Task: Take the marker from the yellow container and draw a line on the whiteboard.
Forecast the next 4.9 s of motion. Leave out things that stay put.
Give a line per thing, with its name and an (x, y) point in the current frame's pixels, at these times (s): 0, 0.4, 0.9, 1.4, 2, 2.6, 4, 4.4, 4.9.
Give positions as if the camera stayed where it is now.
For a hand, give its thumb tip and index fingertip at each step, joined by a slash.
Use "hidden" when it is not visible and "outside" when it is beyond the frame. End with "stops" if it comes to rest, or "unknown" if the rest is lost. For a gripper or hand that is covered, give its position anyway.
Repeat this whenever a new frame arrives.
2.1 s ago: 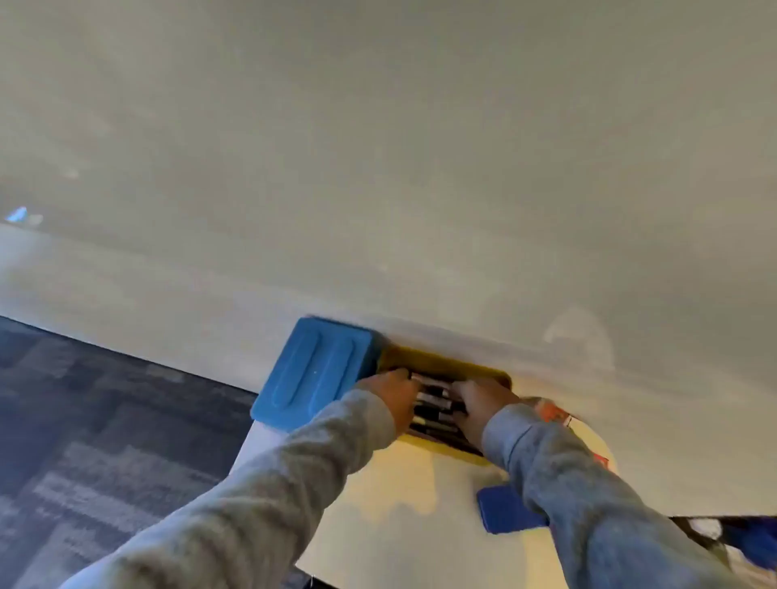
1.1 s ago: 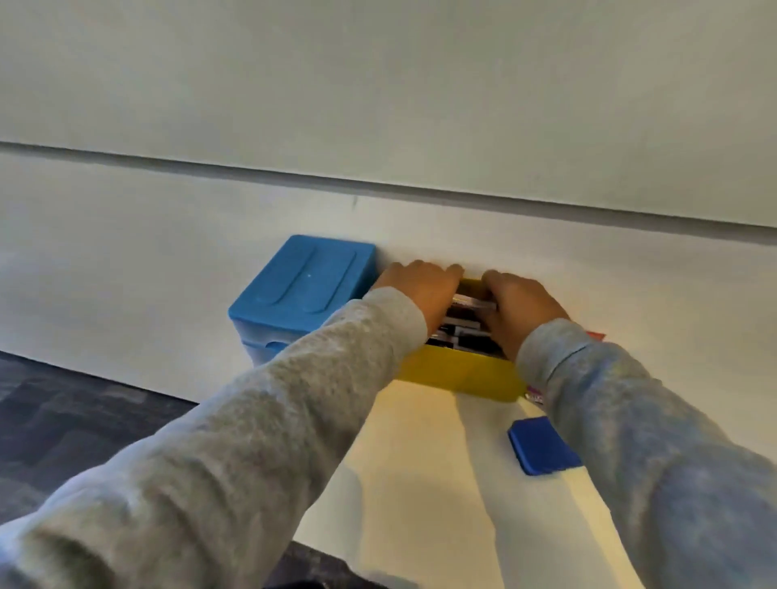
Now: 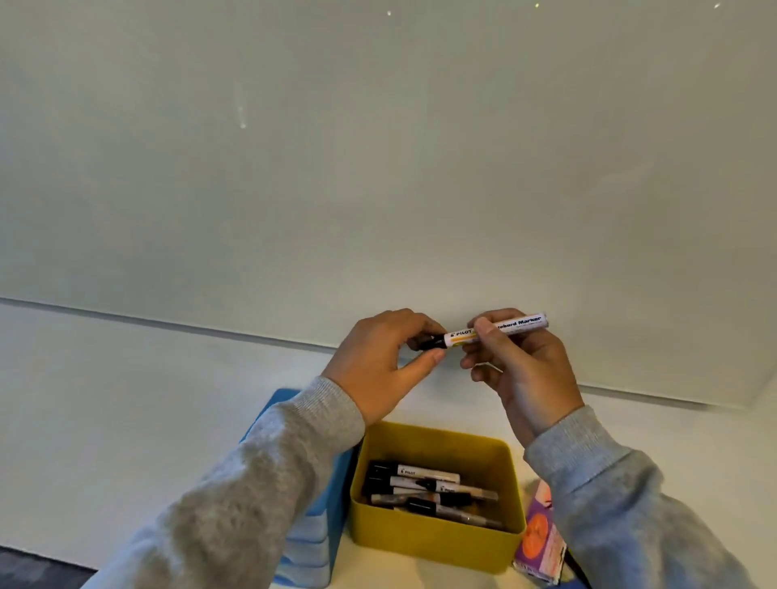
white Pilot marker with black tip: (486, 330) (588, 179) (611, 25) (559, 120) (572, 139) (577, 161) (595, 278) (629, 269) (591, 314)
left hand: (440, 348)/(445, 334) (455, 222)/(461, 179) (472, 117)/(465, 25) (477, 121)/(466, 24) (483, 168)/(468, 56) (480, 184)/(468, 64) (473, 198)/(462, 99) (473, 206)/(462, 105) (463, 228)/(454, 133)
right hand: (478, 324)/(472, 329) (583, 163)/(566, 167) (595, 6)/outside (535, 96)/(536, 83) (546, 121)/(544, 110) (554, 141)/(549, 130) (572, 257)/(567, 253) (604, 248)/(601, 247) (562, 297)/(561, 290)

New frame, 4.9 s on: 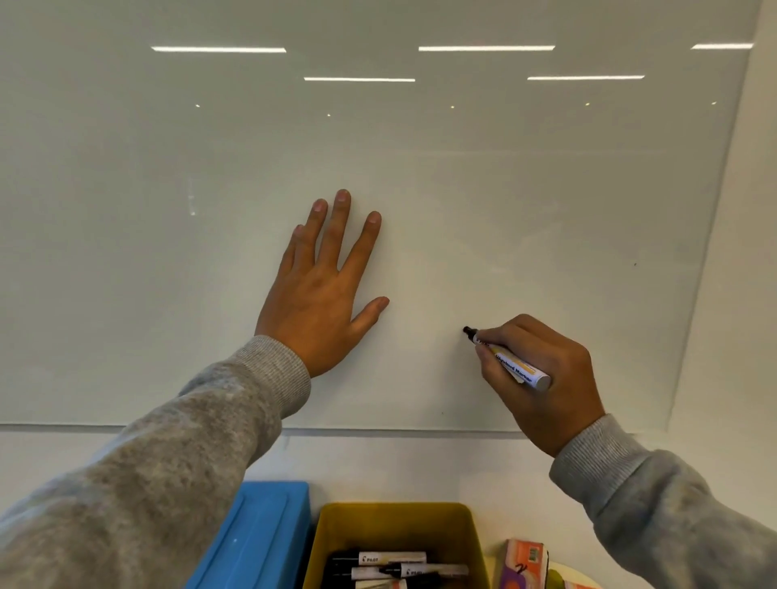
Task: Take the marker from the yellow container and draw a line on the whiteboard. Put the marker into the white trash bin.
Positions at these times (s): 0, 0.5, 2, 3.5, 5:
white Pilot marker with black tip: (507, 359) (460, 440) outside hidden hidden
left hand: (385, 292)/(365, 213) (357, 418)/(357, 421) (103, 574)/outside (276, 519)/(287, 511) (398, 521)/(383, 511)
right hand: (481, 346)/(480, 341) (434, 446)/(480, 397) (183, 546)/(206, 505) (382, 537)/(372, 528) (425, 516)/(424, 509)

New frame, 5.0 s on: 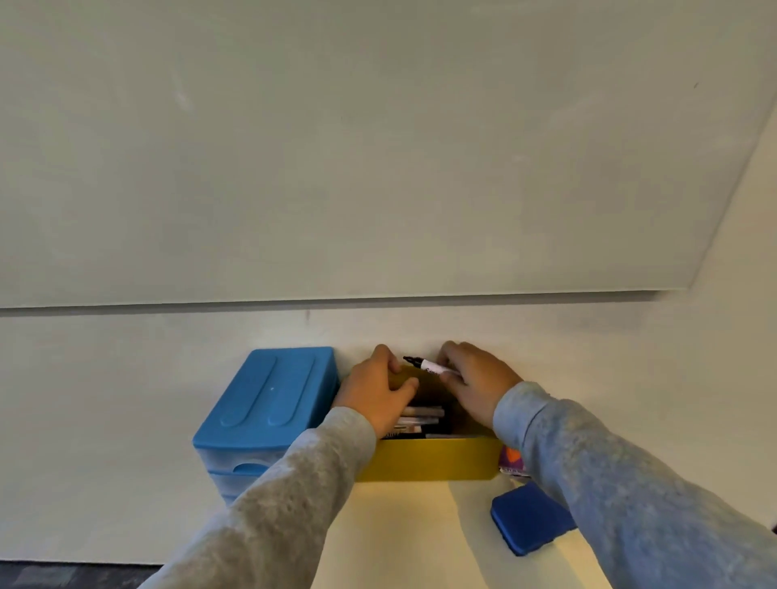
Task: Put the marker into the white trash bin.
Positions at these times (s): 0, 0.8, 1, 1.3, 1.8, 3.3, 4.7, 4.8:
white marker with black tip: (438, 369) (449, 292) (457, 221) outside outside (545, 78) (516, 172) (564, 123)
left hand: (415, 376)/(401, 369) (407, 203)/(429, 141) (416, 117)/(436, 14) (404, 59)/outside (400, 60)/outside (414, 116)/(391, 16) (414, 123)/(392, 24) (413, 123)/(391, 24)
right hand: (440, 372)/(439, 367) (436, 303)/(448, 289) (441, 230)/(455, 217) outside outside (509, 53)/(516, 65) (490, 149)/(496, 159) (530, 103)/(536, 117)

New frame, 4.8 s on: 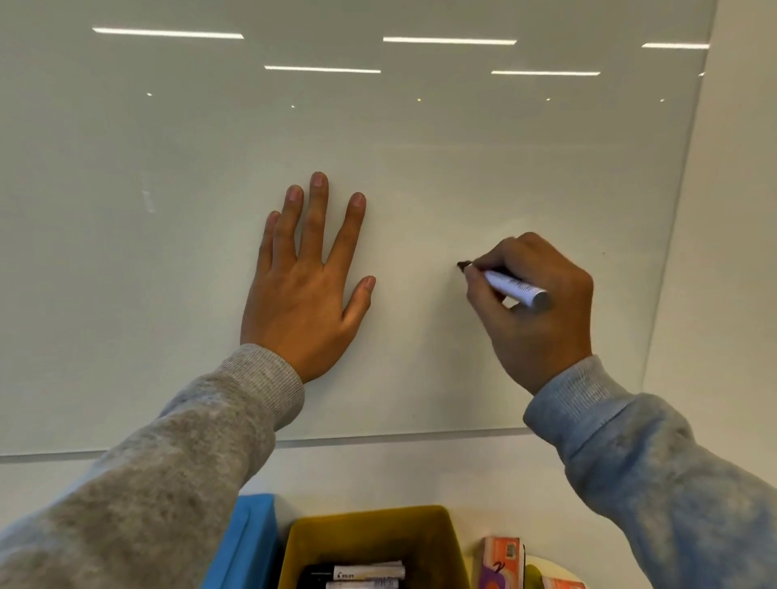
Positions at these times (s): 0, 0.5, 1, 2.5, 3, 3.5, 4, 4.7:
white marker with black tip: (504, 284) (489, 347) (484, 364) (380, 552) (192, 559) outside outside hidden
left hand: (367, 271)/(348, 194) (366, 299)/(347, 221) (366, 300)/(348, 222) (358, 533)/(375, 541) (196, 504)/(204, 531) outside outside outside
right hand: (473, 265)/(479, 277) (457, 329)/(463, 333) (456, 346)/(464, 354) (390, 556)/(393, 557) (256, 556)/(248, 549) outside/(154, 561) outside/(152, 562) outside/(150, 561)

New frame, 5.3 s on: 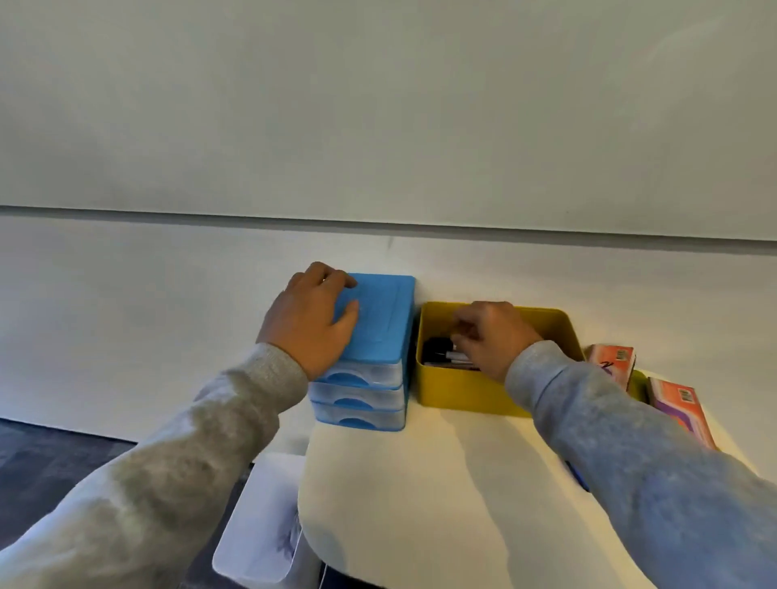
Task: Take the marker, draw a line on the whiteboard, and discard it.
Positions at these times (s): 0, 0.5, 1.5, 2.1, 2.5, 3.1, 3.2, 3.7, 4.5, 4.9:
white marker with orange band: hidden hidden (509, 297) (503, 320) (536, 295) (539, 288) (542, 289) (590, 290) (717, 84) outside
black marker cap: hidden hidden (555, 278) (464, 306) (491, 289) (499, 275) (501, 272) (554, 285) outside outside
left hand: (353, 299)/(351, 284) (444, 312)/(440, 312) (465, 309)/(472, 304) (482, 304)/(485, 299) (508, 287)/(493, 291) (510, 279)/(516, 255) (511, 278)/(497, 270) (557, 290)/(507, 288) outside outside
right hand: (456, 338)/(449, 331) (485, 359)/(479, 359) (514, 293)/(522, 284) (498, 315)/(489, 308) (539, 296)/(525, 293) (534, 291)/(519, 286) (535, 295)/(517, 287) (576, 291)/(571, 285) (681, 88)/(698, 73) outside

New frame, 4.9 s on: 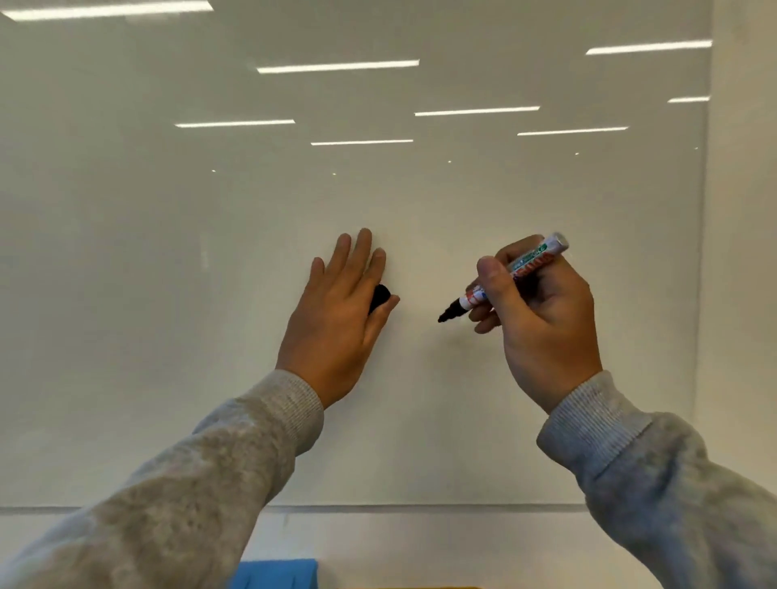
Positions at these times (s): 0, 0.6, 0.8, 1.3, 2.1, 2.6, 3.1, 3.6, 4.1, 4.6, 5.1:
white marker with orange band: (505, 276) (472, 268) (482, 272) (467, 318) (512, 301) (478, 373) (501, 355) (534, 355) (521, 393) (496, 422) (543, 385)
black marker cap: (380, 298) (383, 312) (384, 314) (383, 319) (380, 328) (378, 332) (374, 330) (372, 340) (365, 390) (382, 409) (378, 419)
left hand: (388, 298)/(376, 250) (382, 310)/(368, 259) (384, 311)/(369, 261) (382, 320)/(370, 266) (380, 326)/(368, 273) (379, 331)/(368, 277) (373, 334)/(368, 280) (373, 345)/(370, 289) (368, 395)/(365, 406) (388, 418)/(396, 399) (388, 432)/(389, 403)
right hand: (488, 260)/(489, 272) (443, 258)/(445, 244) (453, 263)/(454, 248) (438, 307)/(439, 292) (481, 289)/(482, 280) (449, 360)/(446, 346) (473, 341)/(472, 330) (503, 346)/(499, 336) (493, 380)/(488, 366) (469, 407)/(465, 394) (511, 372)/(513, 361)

